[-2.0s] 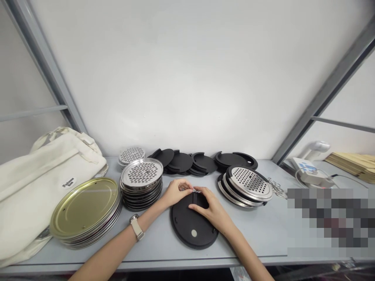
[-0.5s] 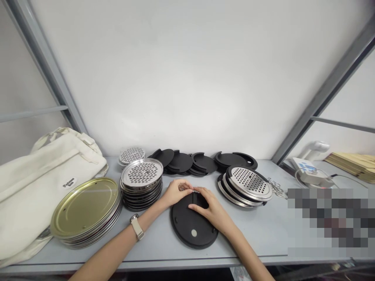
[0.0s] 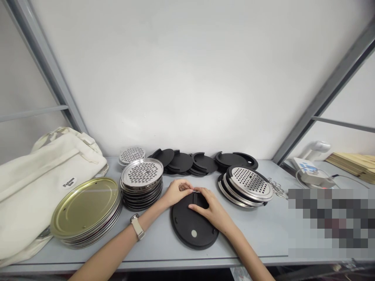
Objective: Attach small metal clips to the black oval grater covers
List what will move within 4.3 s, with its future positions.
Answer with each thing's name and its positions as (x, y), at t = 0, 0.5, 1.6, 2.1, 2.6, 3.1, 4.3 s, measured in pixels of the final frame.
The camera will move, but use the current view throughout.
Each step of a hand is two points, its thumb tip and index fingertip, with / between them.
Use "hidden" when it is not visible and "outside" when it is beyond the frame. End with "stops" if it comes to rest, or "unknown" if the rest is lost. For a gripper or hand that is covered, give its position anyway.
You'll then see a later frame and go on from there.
right hand: (192, 205)/(192, 190) (191, 205)/(192, 191) (192, 205)/(193, 191) (192, 204)/(192, 190) (192, 204)/(192, 191) (193, 202)/(192, 191) (197, 197)/(192, 192)

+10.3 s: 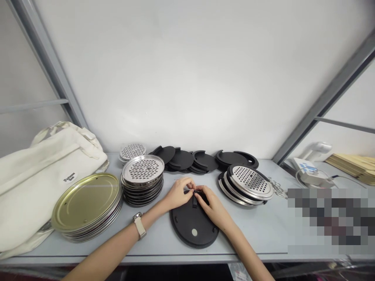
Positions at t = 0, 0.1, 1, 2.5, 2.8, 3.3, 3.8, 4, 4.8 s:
left hand: (191, 190)/(196, 190) (191, 190)/(196, 190) (196, 193)/(194, 193) (199, 211)/(196, 193) stops

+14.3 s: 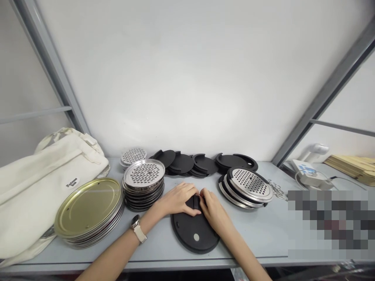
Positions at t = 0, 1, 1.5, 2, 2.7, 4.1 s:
black oval grater cover: (196, 224) (195, 220) (196, 219) (194, 217) (196, 216) (196, 215)
left hand: (200, 214)/(198, 197) (199, 214)/(196, 196) (199, 212)/(198, 196) (200, 209)/(200, 193) (191, 189)/(196, 191) (193, 188)/(192, 189)

